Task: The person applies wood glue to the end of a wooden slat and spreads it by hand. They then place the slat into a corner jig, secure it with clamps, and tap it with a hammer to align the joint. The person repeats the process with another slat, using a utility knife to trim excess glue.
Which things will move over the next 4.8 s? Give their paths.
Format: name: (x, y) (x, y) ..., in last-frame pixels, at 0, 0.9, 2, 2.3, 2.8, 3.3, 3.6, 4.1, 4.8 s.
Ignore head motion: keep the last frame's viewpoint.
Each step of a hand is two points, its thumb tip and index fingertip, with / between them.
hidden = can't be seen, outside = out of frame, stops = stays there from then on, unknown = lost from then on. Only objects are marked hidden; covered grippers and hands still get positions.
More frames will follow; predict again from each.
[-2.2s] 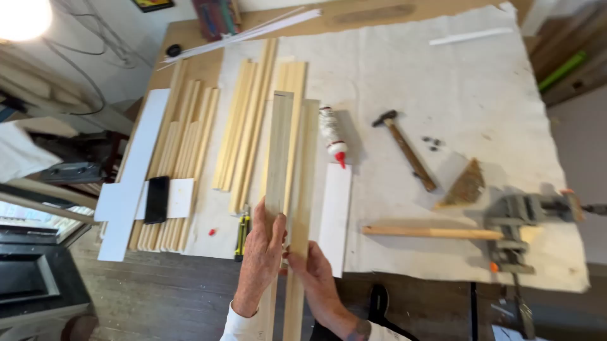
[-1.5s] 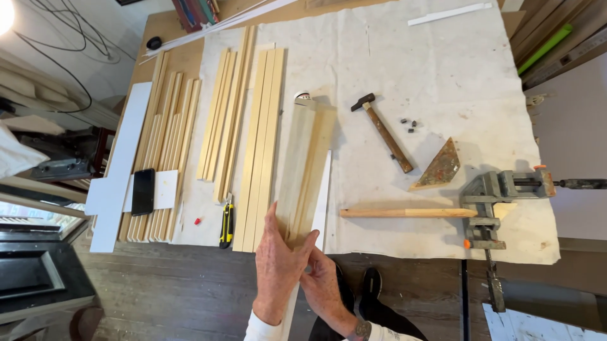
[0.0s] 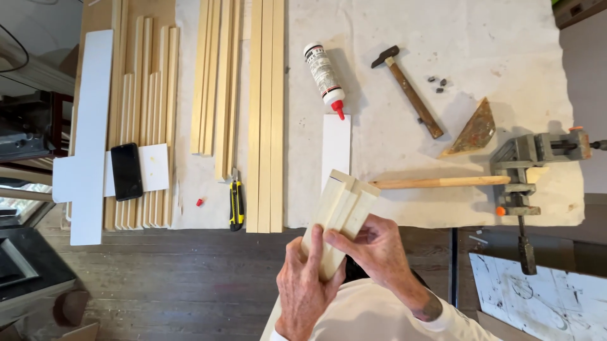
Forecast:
pale mitred wooden slat: (322, 223) (313, 236) (302, 264) (326, 248) (338, 242) (352, 219) (362, 219) (358, 210) (342, 216)
pale mitred wooden slat: (341, 237) (332, 254) (317, 285) (342, 271) (357, 257) (372, 233) (385, 235) (381, 225) (365, 227)
left hand: (346, 262)/(315, 227) (338, 280)/(308, 247) (348, 293)/(327, 251) (347, 295)/(335, 246) (364, 263)/(349, 232) (386, 244)/(359, 209) (395, 250)/(367, 216) (395, 240)/(363, 208) (379, 239)/(348, 204)
right hand: (327, 237)/(334, 234) (331, 231)/(355, 242) (365, 299)/(338, 228) (363, 272)/(338, 215) (359, 245)/(364, 232) (368, 219)/(370, 215) (385, 222)/(384, 212) (375, 200)/(404, 204) (406, 202)/(391, 164)

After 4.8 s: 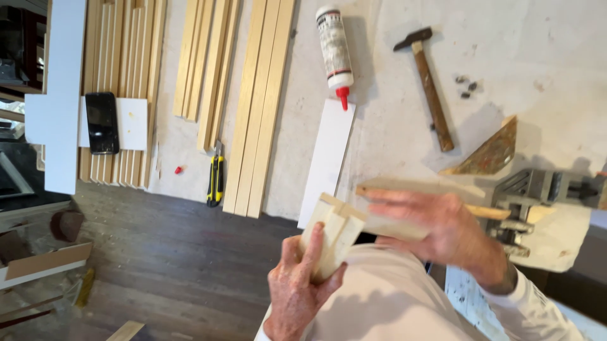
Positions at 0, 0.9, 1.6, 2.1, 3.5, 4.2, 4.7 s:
pale mitred wooden slat: (311, 237) (304, 258) (306, 295) (310, 323) (311, 322) (311, 303) (301, 269)
pale mitred wooden slat: (332, 254) (322, 269) (324, 312) outside outside (332, 324) (325, 282)
white glue bottle with red nozzle: (335, 52) (423, 80) (513, 133) (422, 278) (395, 291) (372, 134) (330, 42)
left hand: (345, 267)/(318, 228) (333, 291)/(304, 252) (335, 325)/(311, 288) outside/(324, 310) outside/(326, 311) (344, 334)/(324, 294) (331, 295)/(305, 263)
right hand: (377, 249)/(369, 206) (394, 100)/(411, 70) (563, 127)/(518, 89) (437, 292)/(394, 225) (409, 281)/(384, 217) (419, 90)/(375, 66) (318, 39)/(340, 38)

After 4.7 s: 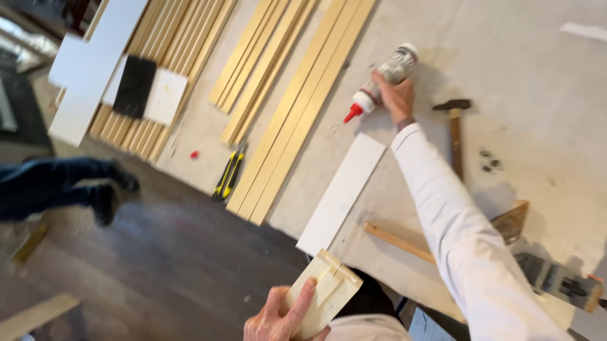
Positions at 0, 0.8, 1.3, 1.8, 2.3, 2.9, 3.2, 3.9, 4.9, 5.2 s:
pale mitred wooden slat: (303, 287) (296, 322) outside outside outside outside outside outside outside outside
pale mitred wooden slat: (324, 308) outside outside outside outside outside outside outside outside outside
white glue bottle with red nozzle: (385, 79) (380, 96) stops
left hand: (326, 323)/(311, 283) outside/(318, 313) outside outside outside outside outside outside outside outside
right hand: (373, 73)/(390, 78) (407, 314)/(366, 318) outside outside (390, 336)/(354, 337) outside outside outside outside outside

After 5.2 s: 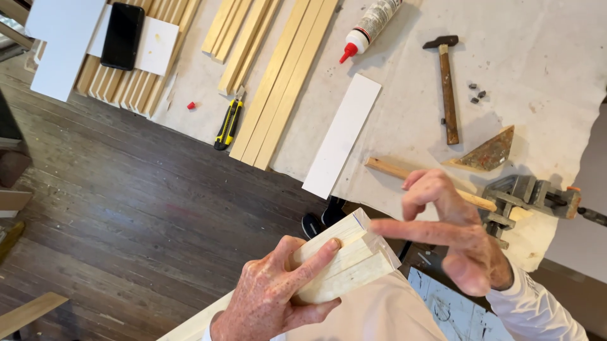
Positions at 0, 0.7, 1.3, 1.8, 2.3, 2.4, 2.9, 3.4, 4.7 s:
pale mitred wooden slat: (311, 251) (311, 253) (315, 254) (320, 256) (324, 257) (324, 256) (324, 254) (322, 254) (308, 253)
pale mitred wooden slat: (327, 285) (328, 287) (332, 288) (337, 292) (341, 294) (341, 293) (339, 292) (338, 292) (326, 289)
left hand: (336, 299)/(332, 245) (336, 301)/(332, 246) (340, 302)/(337, 247) (345, 307)/(344, 251) (349, 309)/(347, 251) (349, 307)/(348, 250) (346, 307)/(346, 248) (347, 309)/(342, 250) (335, 307)/(327, 244)
right hand: (459, 262)/(377, 229) (447, 274)/(377, 242) (478, 288)/(383, 240) (509, 290)/(407, 253) (526, 284)/(417, 247) (519, 307)/(399, 257) (574, 330)/(436, 291) (522, 327)/(406, 275) (498, 289)/(406, 248)

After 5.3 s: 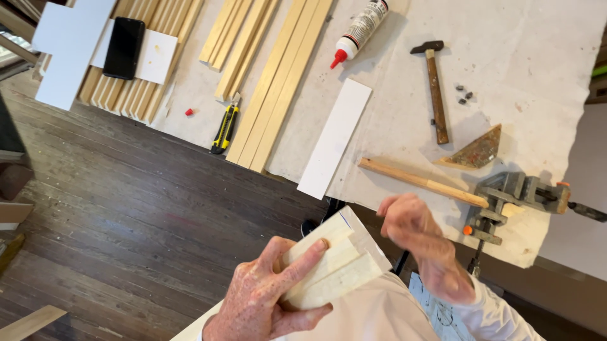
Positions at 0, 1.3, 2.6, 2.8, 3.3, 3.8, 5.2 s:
pale mitred wooden slat: (301, 251) (301, 267) (306, 264) (308, 264) (310, 264) (302, 257) (341, 158)
pale mitred wooden slat: (320, 289) (318, 305) (323, 303) (324, 303) (327, 303) (322, 295) (300, 188)
left hand: (329, 308)/(320, 245) (326, 323)/(321, 263) (330, 318)/(327, 259) (331, 318)/(328, 259) (335, 321)/(330, 260) (328, 314)/(321, 251) (415, 279)/(447, 287)
right hand: (458, 287)/(395, 232) (470, 322)/(388, 268) (468, 319)/(379, 267) outside/(387, 264) (504, 325)/(397, 260) (478, 329)/(402, 269) (398, 241)/(398, 152)

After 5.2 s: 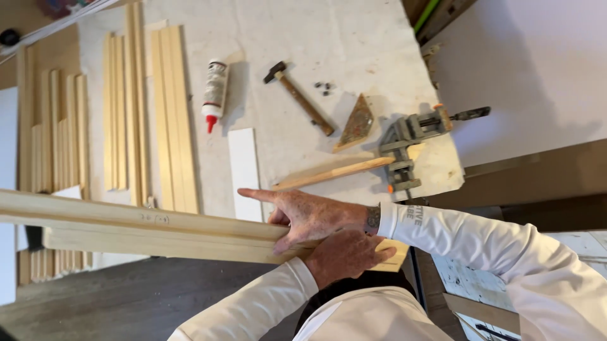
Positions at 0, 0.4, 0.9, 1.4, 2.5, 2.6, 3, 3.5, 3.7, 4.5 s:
pale mitred wooden slat: (180, 224) (321, 55) (410, 60) (400, 75) (393, 92) (392, 94) (392, 93) (392, 92) stops
pale mitred wooden slat: (223, 248) (310, 86) (346, 114) (313, 155) (309, 173) (312, 173) (311, 176) (312, 176) (313, 173) (319, 171)
left hand: (364, 261)/(390, 251) (398, 165)/(413, 152) (378, 134)/(392, 124) (343, 158)/(358, 149) (334, 172)/(347, 163) (334, 172)/(346, 163) (340, 180)/(348, 166) (327, 183)/(350, 165) (330, 181)/(351, 162) (331, 182)/(354, 160)
right hand: (273, 256)/(237, 187) (362, 110)/(342, 44) (398, 55)/(413, 16) (390, 65)/(407, 33) (378, 71)/(390, 50) (375, 71)/(389, 58) (376, 70)/(388, 62) (382, 73)/(393, 48) (384, 70)/(393, 50) (385, 62)/(392, 50)

